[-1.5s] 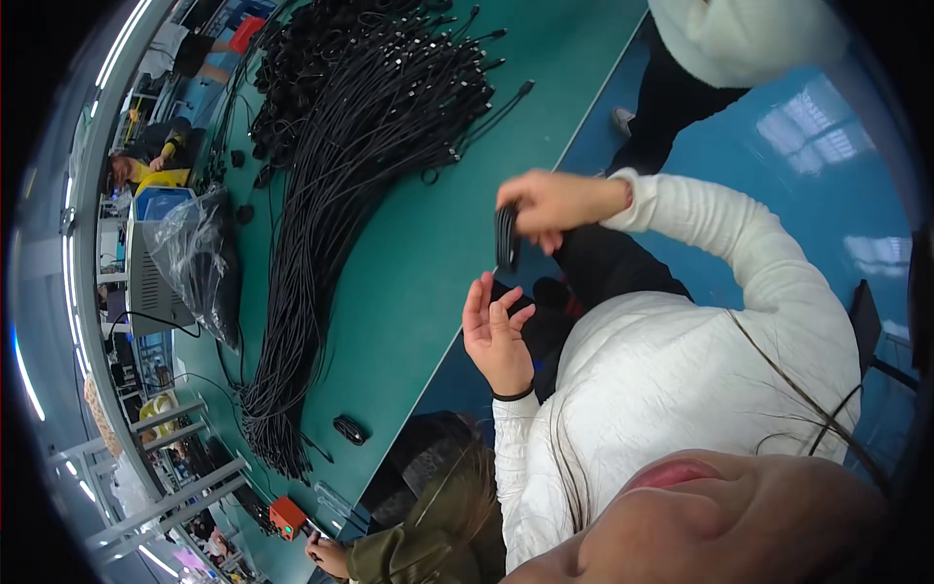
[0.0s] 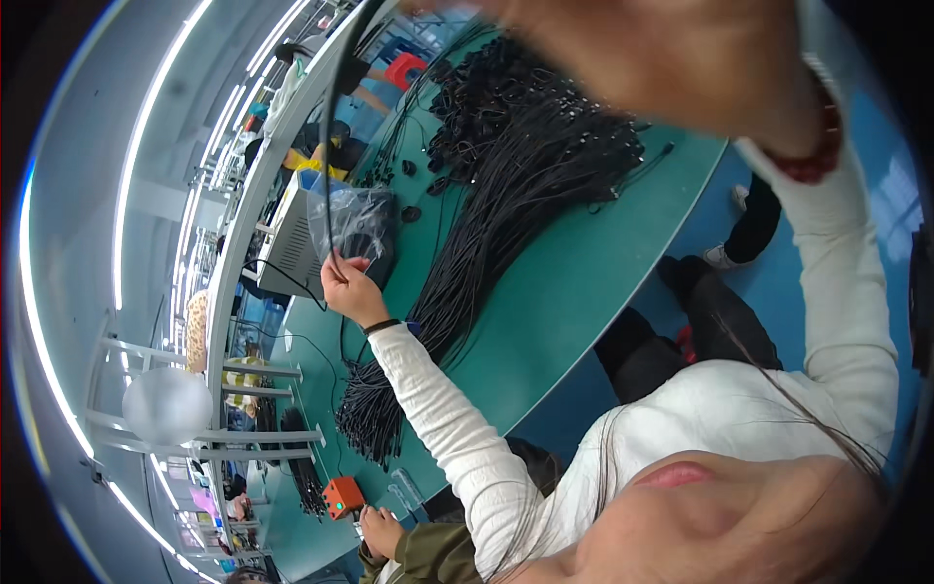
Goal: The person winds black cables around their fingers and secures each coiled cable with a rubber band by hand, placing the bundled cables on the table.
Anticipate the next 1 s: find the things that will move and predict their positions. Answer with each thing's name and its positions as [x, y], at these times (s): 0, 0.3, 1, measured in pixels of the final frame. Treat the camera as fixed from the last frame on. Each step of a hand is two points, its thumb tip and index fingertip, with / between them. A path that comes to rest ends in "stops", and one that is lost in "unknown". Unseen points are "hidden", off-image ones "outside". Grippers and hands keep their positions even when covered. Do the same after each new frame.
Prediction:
long black cable: [327, 139] [624, 105] [638, 275]
left hand: [335, 254]/[339, 250] [429, 276]/[427, 278] [651, 310]/[669, 325]

